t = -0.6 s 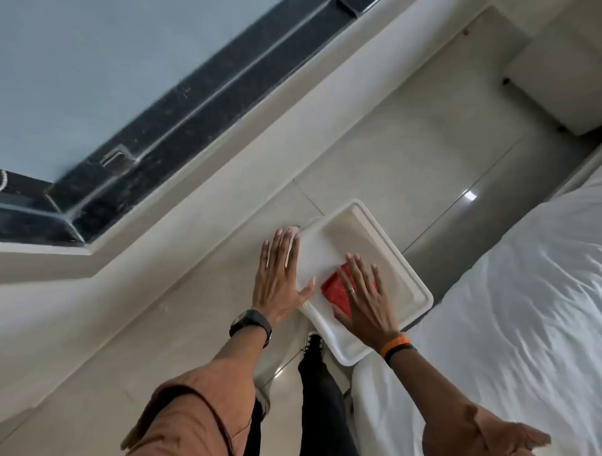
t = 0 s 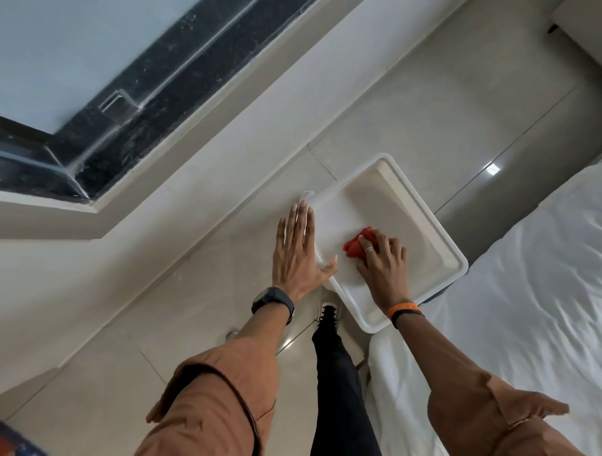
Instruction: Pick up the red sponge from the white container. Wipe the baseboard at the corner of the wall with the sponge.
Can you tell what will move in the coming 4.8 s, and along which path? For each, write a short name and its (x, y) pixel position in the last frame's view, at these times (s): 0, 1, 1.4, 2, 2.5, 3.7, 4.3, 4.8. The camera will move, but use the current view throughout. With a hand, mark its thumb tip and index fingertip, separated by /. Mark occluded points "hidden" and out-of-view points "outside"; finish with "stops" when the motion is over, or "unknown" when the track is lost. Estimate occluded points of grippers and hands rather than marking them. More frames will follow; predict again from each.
red sponge: (362, 244) (174, 311) (184, 295) (192, 267) (186, 270) (169, 287) (167, 286) (193, 262)
left hand: (333, 258)/(304, 210) (134, 336)/(113, 300) (143, 312)/(128, 286) (145, 292)/(152, 276) (139, 289)/(156, 277) (144, 289)/(160, 274) (144, 289)/(161, 272) (146, 285)/(162, 271)
right hand: (363, 264)/(367, 242) (172, 322)/(178, 302) (182, 301)/(186, 287) (183, 273)/(189, 262) (179, 275)/(183, 265) (165, 295)/(165, 287) (167, 296)/(165, 288) (186, 266)/(192, 257)

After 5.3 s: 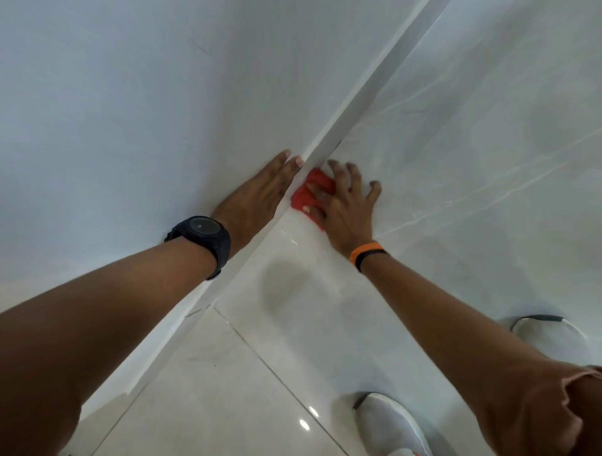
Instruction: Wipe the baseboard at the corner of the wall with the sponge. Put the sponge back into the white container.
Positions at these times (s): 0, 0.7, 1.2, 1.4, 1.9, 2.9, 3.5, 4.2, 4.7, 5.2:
red sponge: (318, 196) (337, 175) (311, 203) (297, 213) (353, 146) (339, 181) (365, 137) (346, 153) (275, 260) (584, 145)
left hand: (259, 213)/(293, 171) (263, 212)/(294, 172) (264, 214)/(295, 173) (268, 207)/(295, 171) (266, 205)/(294, 170) (267, 205)/(293, 168) (268, 203)/(297, 170) (266, 206)/(295, 171) (276, 204)/(298, 165) (476, 180)/outside
right hand: (310, 206)/(316, 186) (333, 183)/(332, 161) (304, 219)/(305, 199) (290, 228)/(292, 215) (347, 165)/(347, 142) (323, 195)/(323, 173) (355, 152)/(354, 139) (341, 166)/(337, 158) (271, 269)/(260, 261) (577, 166)/(561, 143)

